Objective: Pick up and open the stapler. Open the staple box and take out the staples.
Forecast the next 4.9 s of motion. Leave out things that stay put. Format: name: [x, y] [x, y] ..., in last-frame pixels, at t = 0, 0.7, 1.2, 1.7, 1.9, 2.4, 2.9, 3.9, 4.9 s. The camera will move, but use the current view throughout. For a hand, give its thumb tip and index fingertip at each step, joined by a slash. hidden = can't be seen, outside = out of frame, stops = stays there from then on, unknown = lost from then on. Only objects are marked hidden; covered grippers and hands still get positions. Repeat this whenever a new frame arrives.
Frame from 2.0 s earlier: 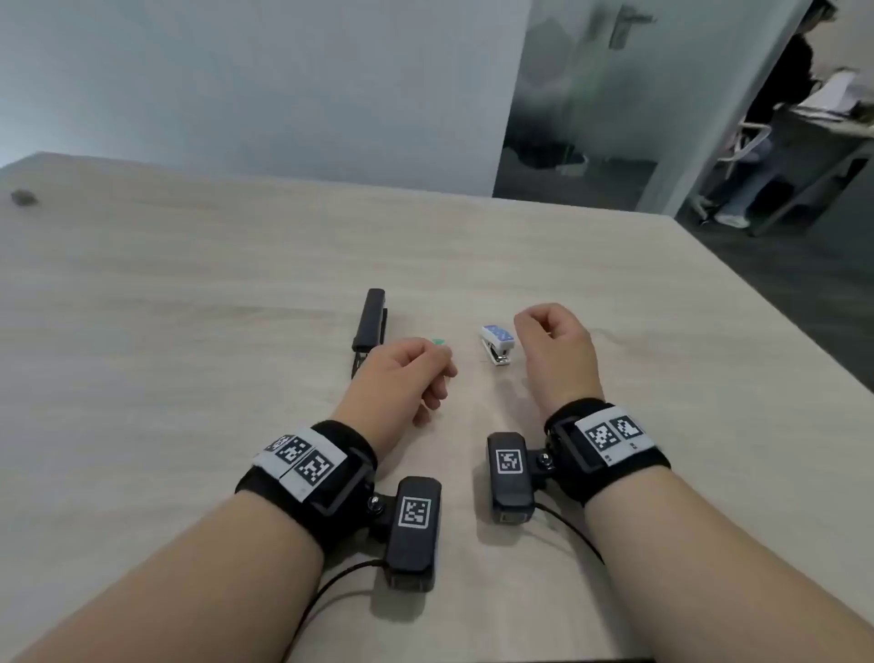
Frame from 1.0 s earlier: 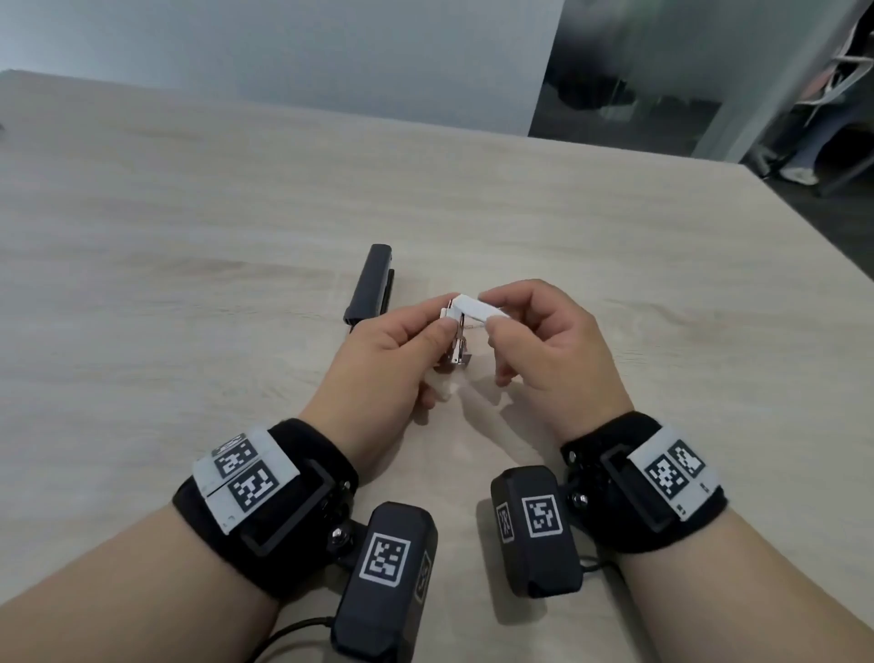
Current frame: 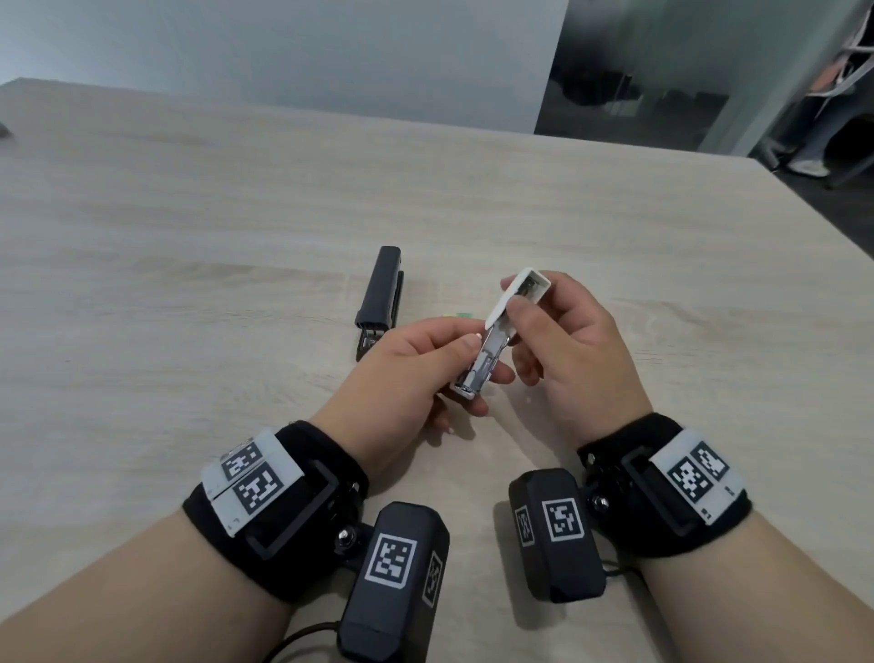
black stapler: [380, 297] [387, 301] [407, 267] [483, 316] [541, 310] [547, 290] [519, 296] [413, 282] [439, 270]
small white and blue stapler: [497, 334] [528, 357] [528, 380] stops
small colorful staple box: [463, 317] [463, 317] [463, 317] [463, 317] [463, 317] [463, 317] [463, 317] [463, 317] [444, 326]
left hand: [470, 337]/[499, 334] [381, 287]/[378, 255] [397, 299]/[396, 252] [474, 336]/[484, 304] [476, 342]/[482, 310] [452, 322]/[454, 286] [465, 347]/[464, 299] [390, 314]/[369, 318] [413, 296]/[417, 304]
right hand: [514, 298]/[502, 290] [531, 304]/[528, 308] [544, 286]/[543, 259] [482, 334]/[483, 317] [547, 276]/[540, 274] [646, 251]/[602, 256] [600, 251]/[581, 251] [504, 302]/[496, 312] [447, 344]/[473, 321]

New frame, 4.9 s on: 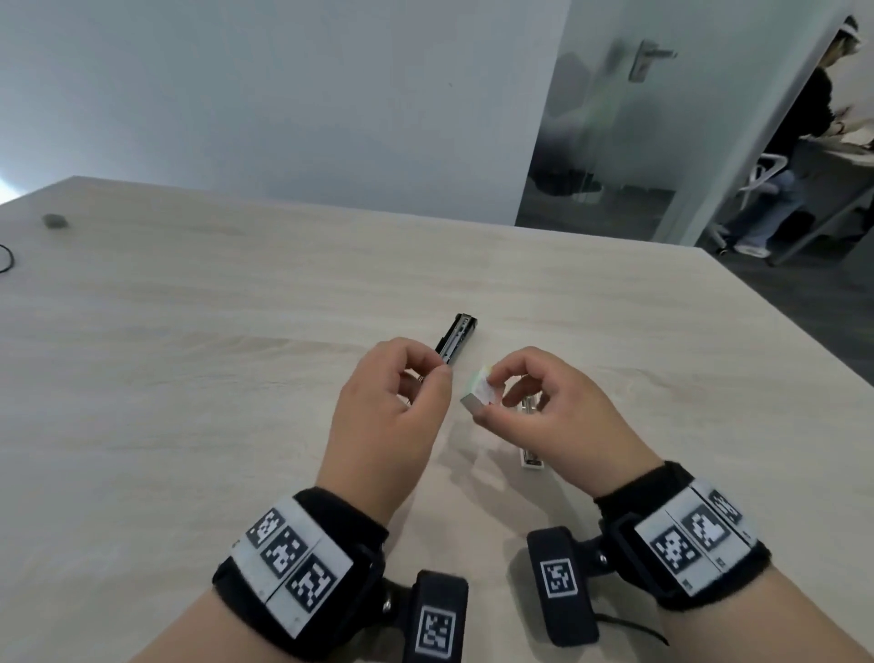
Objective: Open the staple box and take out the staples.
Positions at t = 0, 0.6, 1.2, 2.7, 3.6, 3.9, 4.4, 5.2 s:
small colorful staple box: [479, 392] [488, 410] [482, 417] [473, 391] [479, 388] [471, 382] [470, 382] [450, 367]
left hand: [443, 368]/[448, 375] [476, 399]/[489, 379] [472, 404]/[461, 397] [452, 381]/[428, 402] [461, 384]/[441, 402] [451, 374]/[434, 395] [448, 373]/[432, 395] [428, 360]/[413, 386]
right hand: [470, 407]/[490, 388] [491, 422]/[491, 382] [514, 407]/[501, 394] [523, 398]/[512, 400] [524, 390]/[529, 404] [540, 387]/[540, 399] [533, 398]/[526, 394] [516, 411]/[521, 419]

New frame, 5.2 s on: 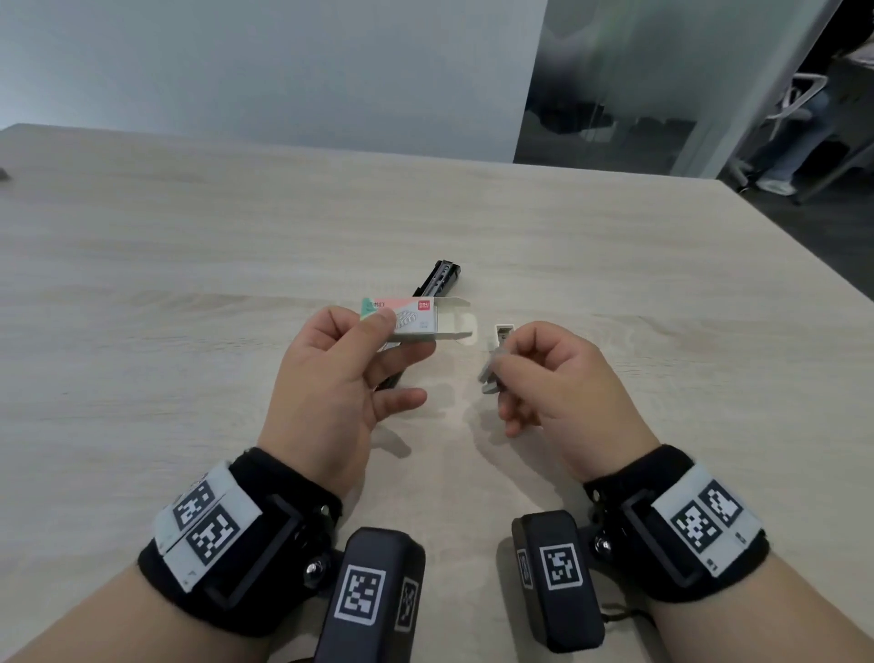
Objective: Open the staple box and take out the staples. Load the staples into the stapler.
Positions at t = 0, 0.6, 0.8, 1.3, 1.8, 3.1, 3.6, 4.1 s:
small colorful staple box: [406, 317] [437, 340] [443, 348] [440, 346] [443, 346] [458, 397] [575, 337] hidden
silver staple strip: [488, 372] [469, 427] stops
left hand: [386, 310]/[365, 340] [416, 330]/[394, 354] [425, 338]/[401, 356] [424, 334]/[402, 355] [427, 339]/[405, 357] [454, 363]/[460, 338] [452, 362]/[466, 376] [439, 360]/[458, 373]
right hand: [493, 365]/[497, 374] [487, 365]/[489, 323] [490, 362]/[490, 350] [490, 358]/[489, 361] [495, 360]/[496, 356] [451, 430]/[473, 401] [573, 354]/[588, 339] [538, 373]/[538, 367]

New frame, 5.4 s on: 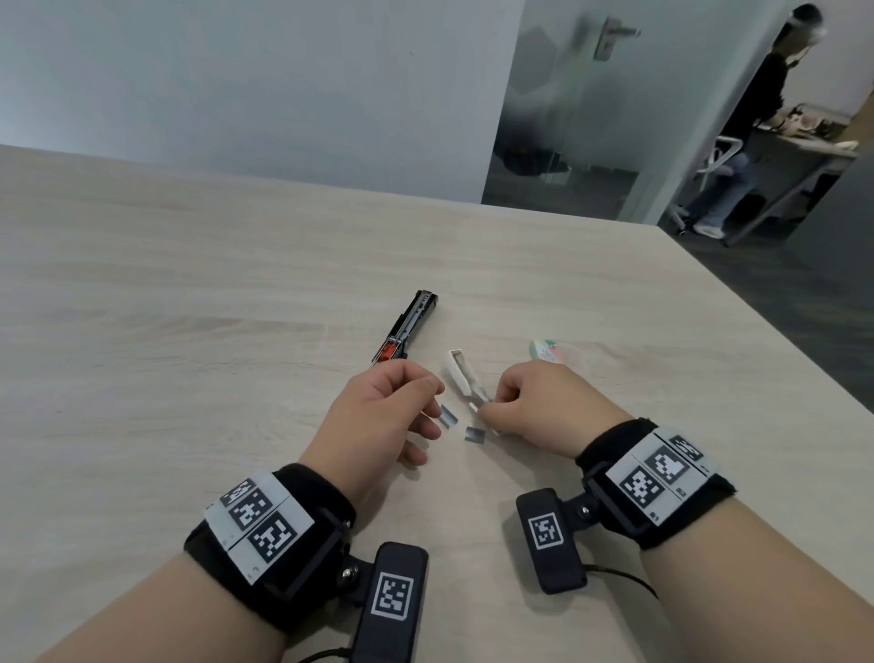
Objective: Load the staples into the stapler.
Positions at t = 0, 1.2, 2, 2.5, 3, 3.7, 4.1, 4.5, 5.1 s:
black stapler: [402, 332] [402, 332] [402, 332] [402, 332] [402, 332] [402, 332] [402, 332] [404, 346] [450, 414]
small white and blue stapler: [470, 384] [466, 384] [460, 381] [467, 399] [454, 401] [507, 370] [508, 381] [513, 376] [513, 376]
silver staple strip: hidden [461, 396] [454, 409] [457, 425] hidden hidden hidden hidden hidden
short silver staple strip: [474, 435] [474, 435] [474, 435] [474, 435] [474, 435] [474, 435] [474, 435] [474, 428] [450, 446]
left hand: [432, 388]/[444, 393] [453, 378]/[458, 380] [451, 377]/[453, 373] [451, 374]/[471, 384] [457, 392]/[440, 345] [402, 351]/[416, 355] [376, 354]/[376, 341] [390, 390]/[380, 369] [396, 422]/[418, 392]
right hand: [481, 411]/[503, 417] [473, 387]/[481, 383] [458, 399]/[463, 398] [474, 380]/[467, 367] [445, 434]/[431, 381] [493, 379]/[497, 345] [500, 380]/[501, 345] [470, 434]/[470, 428] [487, 447]/[479, 452]

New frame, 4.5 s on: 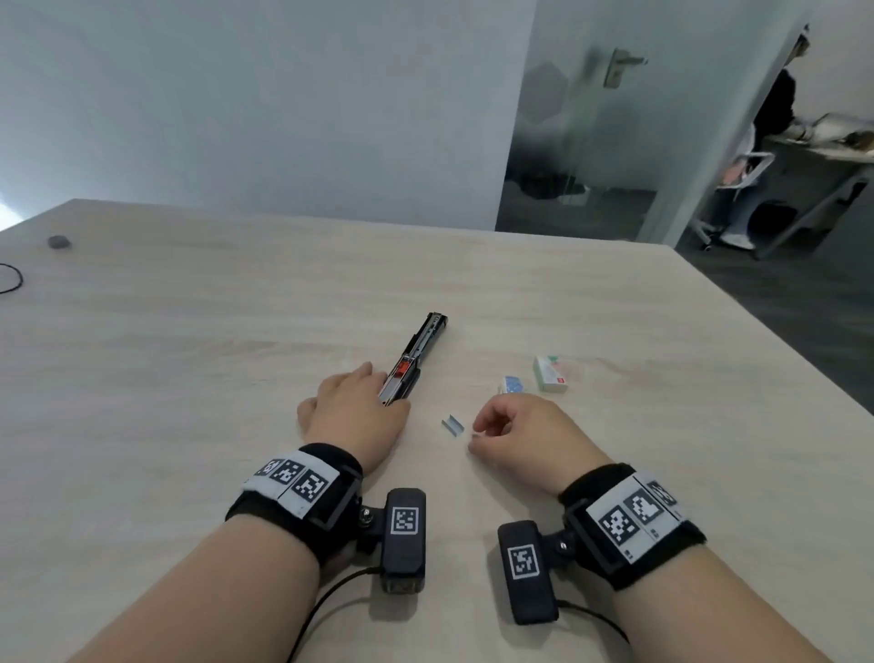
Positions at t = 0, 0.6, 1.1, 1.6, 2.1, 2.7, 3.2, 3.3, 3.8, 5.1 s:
black stapler: [410, 361] [433, 417] [427, 528] [445, 496] [444, 494] [435, 493] [342, 446] [334, 448] [345, 448] [505, 568]
silver staple strip: [452, 425] [452, 425] [452, 425] [452, 425] [452, 425] [452, 425] [452, 425] [452, 423] hidden [451, 476]
short silver staple strip: [477, 435] [452, 450] [424, 467] [431, 462] [428, 471] [409, 490] hidden hidden hidden hidden
left hand: [403, 401]/[395, 384] [404, 425]/[422, 399] [432, 477]/[449, 444] [427, 482]/[444, 445] [431, 483]/[445, 446] [430, 480]/[440, 440] [381, 453]/[374, 408] [379, 455]/[372, 407] [390, 459]/[380, 410] [448, 508]/[452, 443]
right hand: [473, 440]/[473, 434] [484, 448]/[476, 452] [427, 448]/[430, 451] [442, 441]/[440, 454] [436, 451]/[437, 464] [423, 465]/[425, 482] [473, 415]/[455, 416] [468, 417]/[453, 411] [460, 444]/[449, 433] [475, 463]/[474, 474]

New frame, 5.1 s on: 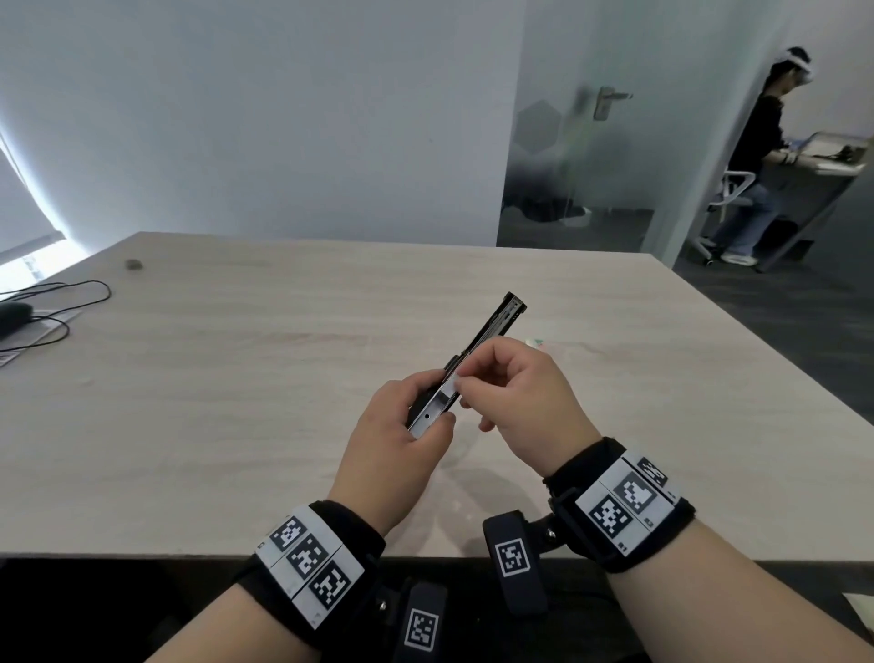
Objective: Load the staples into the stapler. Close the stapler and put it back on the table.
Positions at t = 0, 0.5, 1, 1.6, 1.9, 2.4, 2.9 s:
black stapler: [460, 366] [459, 366] [497, 372] [441, 414] [444, 431] [445, 384] [425, 339]
silver staple strip: [447, 392] [435, 407] hidden hidden hidden hidden hidden
left hand: [445, 417]/[447, 373] [449, 411]/[451, 375] [451, 422]/[471, 389] [454, 432]/[470, 418] [432, 405]/[461, 400] [448, 384]/[457, 380] [447, 347]/[435, 352]
right hand: [463, 382]/[460, 381] [449, 396]/[445, 401] [539, 315]/[520, 311] [456, 421]/[427, 400] [464, 423]/[439, 403] [496, 356]/[491, 353] [501, 366]/[486, 354]

